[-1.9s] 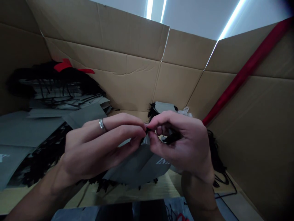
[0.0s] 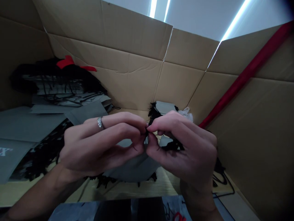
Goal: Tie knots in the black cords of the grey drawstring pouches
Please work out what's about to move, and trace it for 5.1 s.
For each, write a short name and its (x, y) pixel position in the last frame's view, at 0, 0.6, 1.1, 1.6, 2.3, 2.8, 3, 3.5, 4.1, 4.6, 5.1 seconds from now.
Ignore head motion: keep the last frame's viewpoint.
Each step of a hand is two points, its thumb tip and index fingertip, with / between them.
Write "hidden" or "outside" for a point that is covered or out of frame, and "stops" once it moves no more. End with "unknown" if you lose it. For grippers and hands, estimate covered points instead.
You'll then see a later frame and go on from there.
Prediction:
plain grey drawstring pouch: (132, 167) (122, 176) (123, 174) (133, 163) (123, 172) (131, 162) (130, 163) (133, 162) (126, 170) (121, 172) (127, 165)
grey INTEX drawstring pouch: (154, 167) (149, 170) (152, 167) (152, 166) (152, 165) (153, 163) (153, 164) (153, 164) (148, 167) (148, 167) (152, 165)
left hand: (143, 142)/(138, 145) (148, 139)/(125, 148) (145, 132)/(127, 141) (141, 136)/(132, 147) (146, 131)/(133, 138) (140, 130)/(146, 131) (139, 134)/(145, 135) (142, 140)/(149, 137) (139, 134)/(139, 137) (143, 133)/(141, 134) (140, 140)/(149, 138)
right hand: (153, 130)/(147, 137) (151, 135)/(149, 137) (150, 133)/(147, 135) (148, 131)/(145, 137) (155, 126)/(150, 134) (155, 124)/(150, 131) (153, 125)/(149, 131) (149, 126)/(147, 135) (147, 129)/(142, 139) (152, 128)/(146, 137) (152, 127)/(146, 132)

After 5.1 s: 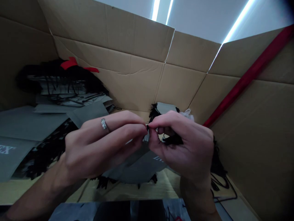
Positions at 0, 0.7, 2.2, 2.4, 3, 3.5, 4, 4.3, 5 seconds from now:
plain grey drawstring pouch: (128, 166) (121, 175) (125, 170) (121, 174) (130, 159) (130, 166) (129, 164) (127, 168) (126, 170)
grey INTEX drawstring pouch: (153, 166) (146, 169) (148, 167) (147, 167) (159, 166) (165, 172) (157, 169) stops
left hand: (141, 140)/(150, 139) (151, 136)/(130, 142) (146, 133)/(131, 140) (140, 133)/(122, 138) (153, 135)/(152, 124) (163, 140)/(159, 132) (159, 126)/(152, 140) (152, 126)/(150, 140) (158, 129)/(151, 146)
right hand: (153, 127)/(147, 132) (150, 128)/(143, 139) (148, 126)/(144, 135) (149, 125)/(144, 136) (161, 126)/(160, 127) (153, 126)/(154, 124) (151, 125)/(155, 123) (151, 123)/(151, 122) (148, 124)/(152, 123)

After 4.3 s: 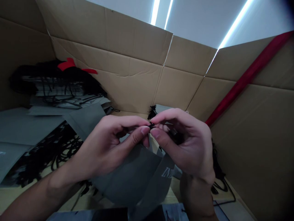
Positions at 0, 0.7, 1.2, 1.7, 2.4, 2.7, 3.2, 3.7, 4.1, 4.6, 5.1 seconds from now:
plain grey drawstring pouch: (126, 175) (126, 178) (127, 178) (129, 166) (106, 191) (100, 190) (110, 183) (112, 178) (115, 175) (114, 176) (119, 185)
grey INTEX drawstring pouch: (161, 177) (159, 176) (165, 182) (164, 171) (162, 167) (154, 173) (158, 165) (156, 160) (155, 161) (154, 161) (160, 165)
left hand: (152, 131)/(150, 144) (158, 133)/(151, 151) (154, 134)/(153, 146) (147, 126)/(146, 143) (148, 127)/(146, 140) (147, 126)/(138, 143) (145, 129)/(140, 142) (144, 127)/(138, 141) (146, 125)/(139, 140) (146, 125)/(140, 140) (150, 135)/(150, 145)
right hand: (151, 127)/(152, 126) (148, 129)/(152, 127) (145, 130)/(154, 129) (180, 120)/(170, 135) (163, 125)/(170, 128) (154, 130)/(162, 127) (152, 133)/(168, 126) (152, 129)/(170, 127) (151, 130)/(169, 127) (151, 131)/(169, 126) (147, 136)/(150, 131)

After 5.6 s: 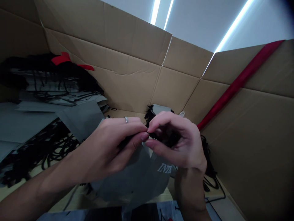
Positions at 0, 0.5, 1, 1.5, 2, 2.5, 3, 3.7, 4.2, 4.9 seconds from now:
plain grey drawstring pouch: (119, 183) (124, 190) (129, 184) (122, 189) (112, 199) (107, 195) (137, 144) (175, 180) (148, 163) (118, 141)
grey INTEX drawstring pouch: (157, 173) (160, 173) (171, 179) (161, 175) (157, 179) (159, 177) (193, 216) outside outside (160, 179)
left hand: (145, 135)/(142, 147) (147, 138)/(145, 152) (143, 128)/(139, 143) (147, 142)/(134, 156) (146, 135)/(141, 156) (143, 119)/(127, 143) (126, 95)/(128, 112) (135, 177)/(136, 181) (139, 197)/(125, 199) (102, 153)/(89, 177)
right hand: (140, 149)/(147, 135) (137, 151)/(152, 139) (140, 161)/(150, 121) (144, 154)/(149, 132) (156, 155)/(149, 129) (140, 147)/(146, 115) (160, 177)/(164, 162) (209, 210)/(195, 196) (167, 191)/(170, 214) (134, 142)/(138, 143)

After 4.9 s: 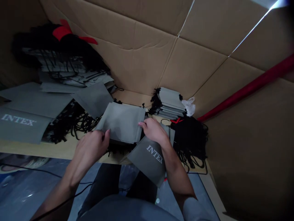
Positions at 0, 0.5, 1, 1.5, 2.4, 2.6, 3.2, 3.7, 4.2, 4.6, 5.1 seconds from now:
plain grey drawstring pouch: (123, 123) (122, 123) (122, 120) (118, 118) hidden hidden hidden hidden hidden hidden hidden
grey INTEX drawstring pouch: (151, 158) (159, 157) (167, 141) (163, 140) stops
stack of grey drawstring pouches: (125, 133) (125, 133) (125, 133) (126, 128) (124, 127) stops
left hand: (110, 131)/(102, 147) (105, 131)/(95, 145) (133, 126)/(126, 127) (137, 126)/(134, 122) (132, 122)/(128, 122) (132, 121)/(128, 122) (131, 122)/(128, 117) (131, 120)/(128, 119) (130, 121)/(126, 117) (131, 121)/(128, 119) (132, 118)/(128, 120)
right hand: (137, 124)/(140, 126) (147, 127)/(151, 133) (158, 119)/(160, 116) (144, 126)/(146, 128) (137, 125)/(140, 128) (139, 126)/(138, 127) (137, 128)/(133, 126) (138, 123)/(135, 120) (134, 128)/(127, 127) (139, 123)/(142, 123) (132, 133)/(121, 129)

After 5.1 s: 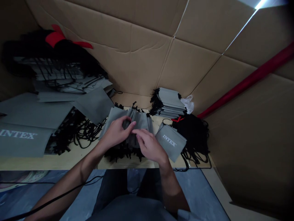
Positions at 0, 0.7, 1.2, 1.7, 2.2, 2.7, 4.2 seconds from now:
right hand: (138, 136)/(127, 133) (146, 126)/(143, 125) (140, 132)/(133, 133) (153, 131)/(141, 133) (147, 127)/(149, 127) (140, 131)/(137, 125) (140, 131)/(139, 125)

